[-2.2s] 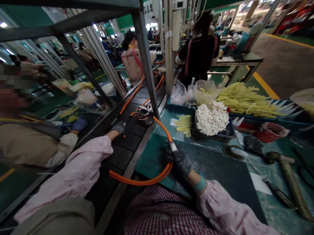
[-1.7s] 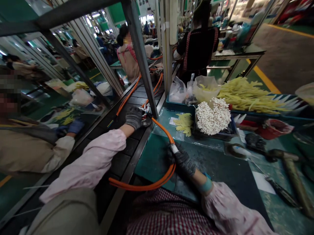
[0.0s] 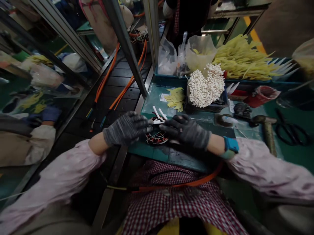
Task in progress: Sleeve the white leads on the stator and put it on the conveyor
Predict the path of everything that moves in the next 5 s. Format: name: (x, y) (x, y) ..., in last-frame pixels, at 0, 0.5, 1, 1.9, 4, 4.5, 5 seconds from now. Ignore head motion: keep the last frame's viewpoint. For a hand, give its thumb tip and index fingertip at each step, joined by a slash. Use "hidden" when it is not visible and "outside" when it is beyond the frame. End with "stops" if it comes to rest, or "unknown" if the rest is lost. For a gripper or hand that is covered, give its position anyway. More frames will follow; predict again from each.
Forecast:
stator with white leads and orange cable: (157, 133) (165, 135) (164, 136) (178, 137) (164, 134) (161, 134) (166, 142)
left hand: (141, 133)/(151, 131) (156, 134)/(162, 139) (146, 142)/(153, 144) (185, 139)/(189, 123) (160, 143)/(169, 140) (154, 154)/(162, 151) (165, 156)/(164, 126)

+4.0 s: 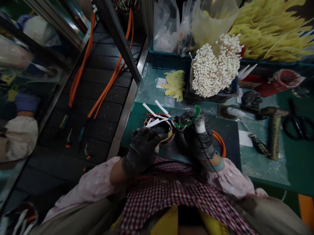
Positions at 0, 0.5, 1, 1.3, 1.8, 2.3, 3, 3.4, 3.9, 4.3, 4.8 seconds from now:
stator with white leads and orange cable: (159, 129) (156, 130) (162, 138) (165, 142) (172, 144) (178, 144) (182, 142) (187, 139) (174, 128) (167, 121) (168, 122)
left hand: (155, 139)/(165, 136) (147, 152)/(156, 150) (161, 153)/(159, 121) (161, 159)/(161, 129) (167, 155)/(171, 131) (170, 154)/(187, 136) (181, 149)/(176, 131) (183, 149)/(186, 128) (176, 136)/(174, 111) (167, 132)/(174, 131) (157, 135)/(169, 134)

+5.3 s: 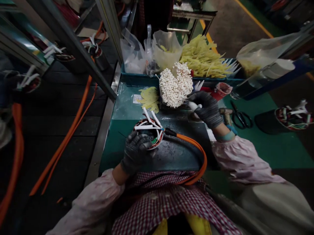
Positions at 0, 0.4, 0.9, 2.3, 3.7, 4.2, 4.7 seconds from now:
stator with white leads and orange cable: (149, 134) (150, 134) (149, 134) (148, 135) (149, 135) (149, 135) (142, 130)
left hand: (154, 145)/(152, 144) (155, 147)/(153, 144) (156, 149)/(154, 145) (156, 147)/(155, 144) (134, 145)/(144, 147) (141, 147)/(141, 147) (149, 140)/(143, 139)
right hand: (188, 100)/(190, 100) (187, 137)/(184, 135) (163, 151)/(158, 148) (153, 138)/(150, 138) (152, 130)/(146, 122) (186, 136)/(183, 138) unknown

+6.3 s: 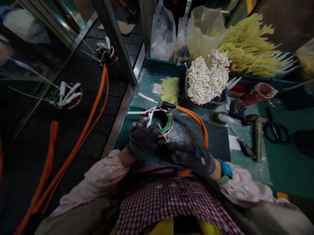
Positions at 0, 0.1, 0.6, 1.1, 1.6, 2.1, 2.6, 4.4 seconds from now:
stator with white leads and orange cable: (159, 121) (159, 121) (159, 123) (159, 122) (157, 123) (156, 120) (156, 118) (181, 136)
thin white cable tie: (164, 136) (165, 118) (163, 134) (165, 135) (161, 128) hidden hidden (180, 159)
small white glue tube: (225, 118) (225, 118) (225, 118) (225, 118) (225, 118) (225, 118) (227, 114) (191, 147)
left hand: (161, 135)/(158, 131) (160, 135)/(159, 130) (162, 135)/(156, 131) (162, 136)/(161, 131) (159, 134)/(159, 132) (148, 123)/(149, 111) (157, 114)/(156, 104) (185, 132)/(185, 120)
right hand: (172, 156)/(165, 149) (164, 140)/(162, 133) (160, 126)/(157, 125) (164, 138)/(161, 138) (160, 116)/(155, 117) (229, 127)/(239, 121) (218, 114)/(223, 114) (185, 147)/(182, 139)

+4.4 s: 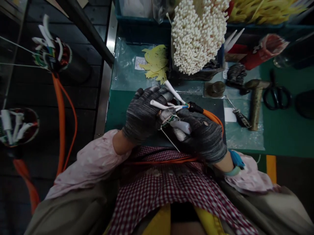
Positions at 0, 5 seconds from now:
stator with white leads and orange cable: (169, 116) outside
thin white cable tie: (170, 139) outside
right hand: (176, 126)/(173, 119) (78, 89)/(61, 82)

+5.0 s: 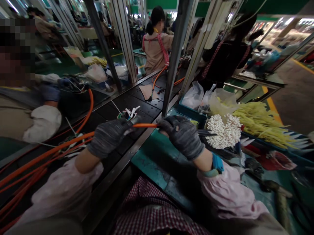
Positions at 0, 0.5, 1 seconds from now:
right hand: (160, 127)/(156, 121) (189, 161)/(183, 155) (187, 160)/(182, 156)

